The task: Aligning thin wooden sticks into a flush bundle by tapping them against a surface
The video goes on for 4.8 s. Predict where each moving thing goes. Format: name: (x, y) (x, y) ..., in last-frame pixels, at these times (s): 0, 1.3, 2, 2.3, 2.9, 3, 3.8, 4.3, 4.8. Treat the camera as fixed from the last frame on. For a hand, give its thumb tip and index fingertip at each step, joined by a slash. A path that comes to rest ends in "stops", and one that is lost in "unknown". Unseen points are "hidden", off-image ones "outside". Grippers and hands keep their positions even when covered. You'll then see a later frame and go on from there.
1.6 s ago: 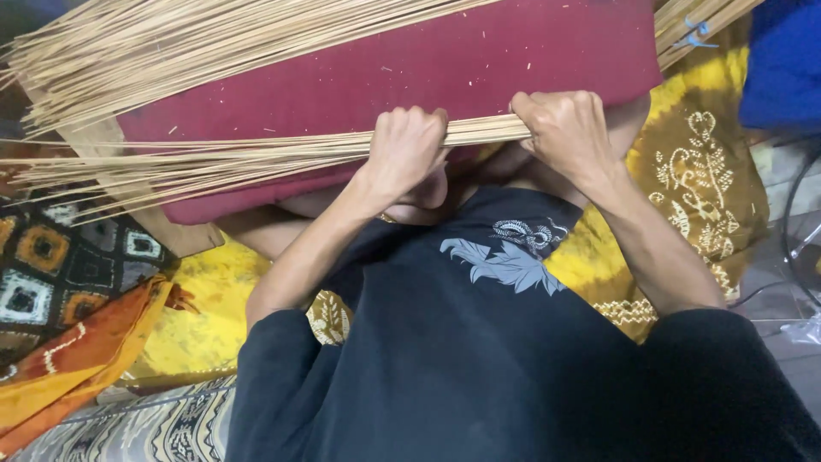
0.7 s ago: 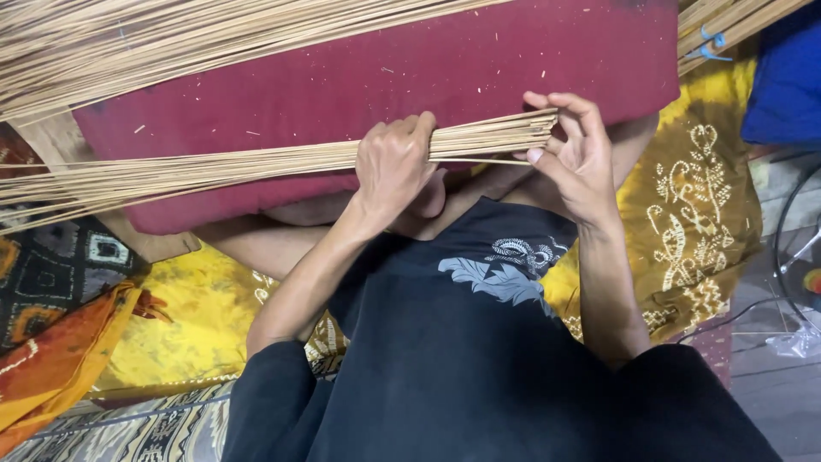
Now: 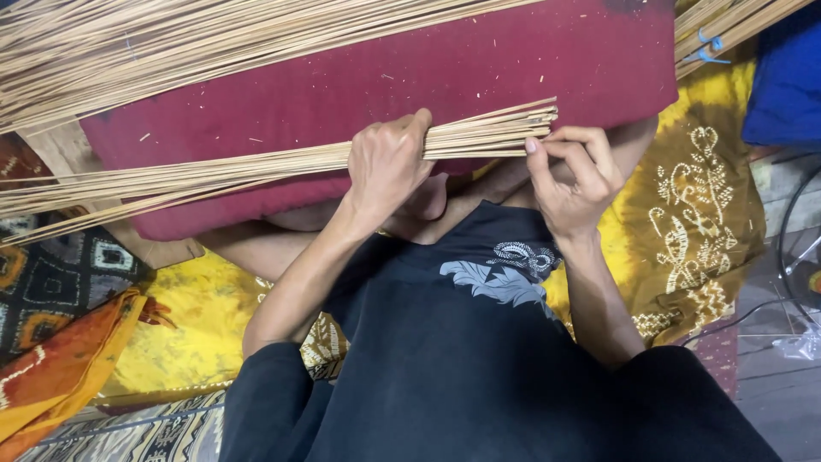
bundle of thin wooden sticks: (280, 164) (279, 181) (282, 178) (282, 179) (284, 182) (285, 183) (282, 186) stops
left hand: (422, 141)/(418, 137) (413, 142)/(422, 136) (434, 144)/(420, 136) (424, 147)/(417, 137) (419, 156)/(417, 144) (418, 159)/(417, 145) (412, 149)/(408, 152) (412, 150)/(408, 155) (404, 150)/(406, 148)
right hand: (531, 136)/(536, 148) (492, 126)/(511, 121) (524, 129)/(542, 129) (512, 132)/(512, 128) (522, 134)/(517, 135) (523, 137)/(518, 135) (587, 108)/(581, 99) (508, 137)/(515, 131) (560, 106)/(570, 93)

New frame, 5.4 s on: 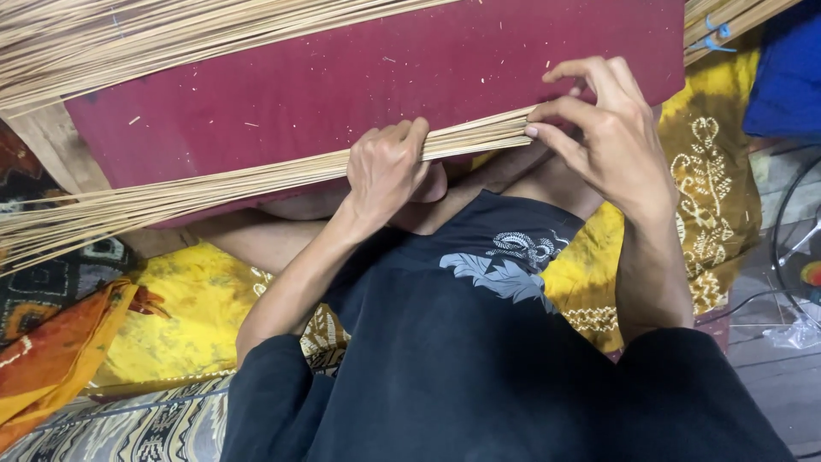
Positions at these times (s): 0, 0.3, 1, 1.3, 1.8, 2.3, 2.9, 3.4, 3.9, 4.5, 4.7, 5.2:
right hand: (531, 126)/(537, 116) (550, 121)/(556, 108) (526, 118)/(530, 124) (521, 118)/(529, 111) (509, 119)/(524, 111) (567, 114)/(578, 102) (515, 124)/(522, 128) (513, 126)/(520, 117) (499, 133)/(517, 126) (522, 129)/(526, 129) (523, 128)/(529, 133) (515, 133)/(527, 126)

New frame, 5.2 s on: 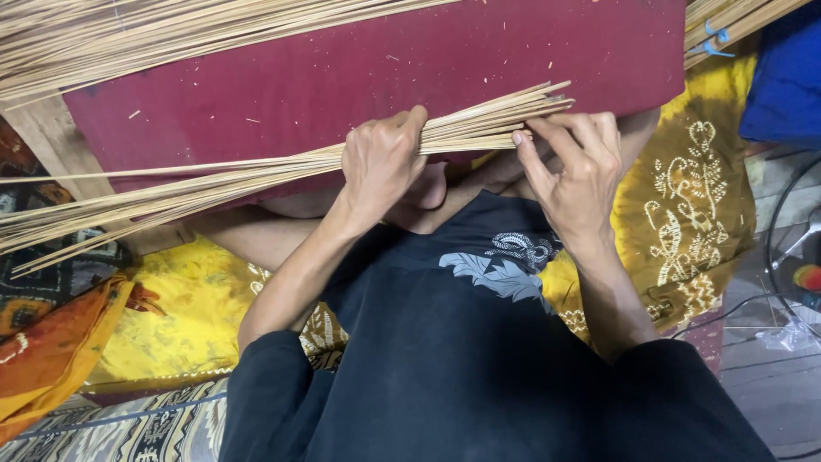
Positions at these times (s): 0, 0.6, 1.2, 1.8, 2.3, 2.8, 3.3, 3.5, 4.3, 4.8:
bundle of thin wooden sticks: (282, 171) (281, 170) (281, 169) (280, 166) (276, 167) (272, 171) (272, 175) (273, 174) (259, 175) (254, 170)
left hand: (410, 139)/(411, 133) (408, 139)/(409, 132) (459, 143)/(411, 139) (452, 119)/(410, 138) (452, 118)/(411, 138) (447, 116)/(392, 145) (450, 120)/(399, 151) (448, 118)/(393, 152) (409, 146)/(401, 143) (411, 145)/(403, 148)
right hand: (516, 131)/(528, 124) (555, 113)/(568, 113) (528, 128)/(534, 116) (516, 127)/(520, 124) (513, 118)/(524, 114) (501, 122)/(506, 113) (512, 116)/(517, 109) (523, 109)/(538, 106) (595, 110)/(524, 28) (634, 97)/outside

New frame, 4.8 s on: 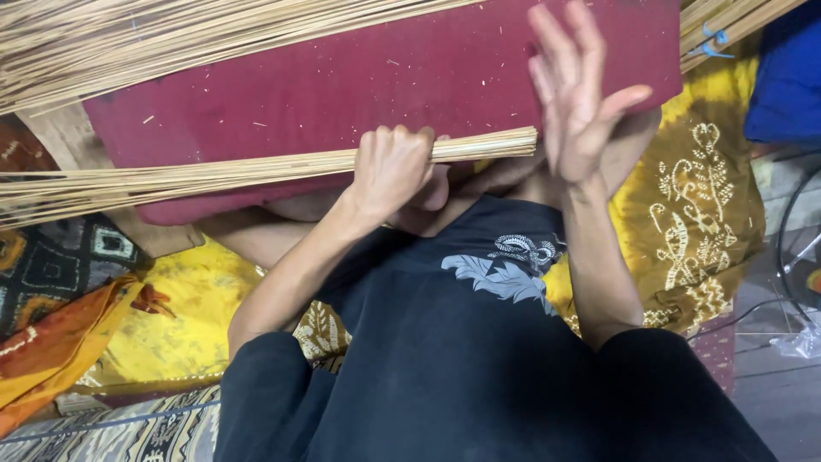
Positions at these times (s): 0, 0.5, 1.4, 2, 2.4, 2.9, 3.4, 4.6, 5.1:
bundle of thin wooden sticks: (263, 171) (262, 169) (272, 152) (285, 151) (318, 162) (424, 147) (450, 137) (456, 137) (458, 130)
left hand: (417, 148)/(410, 151) (448, 137)/(427, 153) (397, 128)/(392, 142) (376, 130)/(362, 139) (399, 139)/(387, 147) (400, 144)/(392, 152) (344, 153)/(336, 163) (347, 149)/(336, 172) (334, 143)/(324, 169)
right hand: (640, 101)/(575, 5) (578, 121)/(538, 17) (516, 138)/(525, 139) (526, 101)/(554, 118) (459, 111)/(492, 128) (468, 132)/(490, 132) (518, 98)/(550, 114) (447, 115)/(492, 134) (473, 92)/(509, 123)

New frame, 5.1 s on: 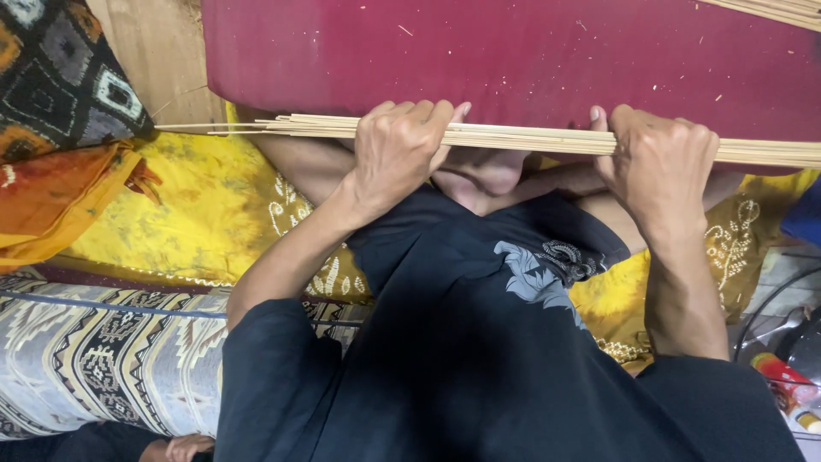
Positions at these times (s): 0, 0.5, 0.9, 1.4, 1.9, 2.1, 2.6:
bundle of thin wooden sticks: (590, 142) (575, 145) (576, 142) (546, 124) (513, 115) (490, 118) (441, 102)
left hand: (458, 104)/(432, 127) (457, 108)/(460, 103) (500, 114)/(475, 126) (513, 100)/(486, 108) (480, 82)/(453, 102) (510, 112)/(500, 114) (498, 92)/(474, 99)
right hand: (604, 105)/(628, 153) (585, 158)/(595, 157) (581, 150)/(593, 144) (576, 106)/(604, 121) (623, 137)/(624, 119) (599, 148)/(607, 143) (626, 138)/(637, 139)

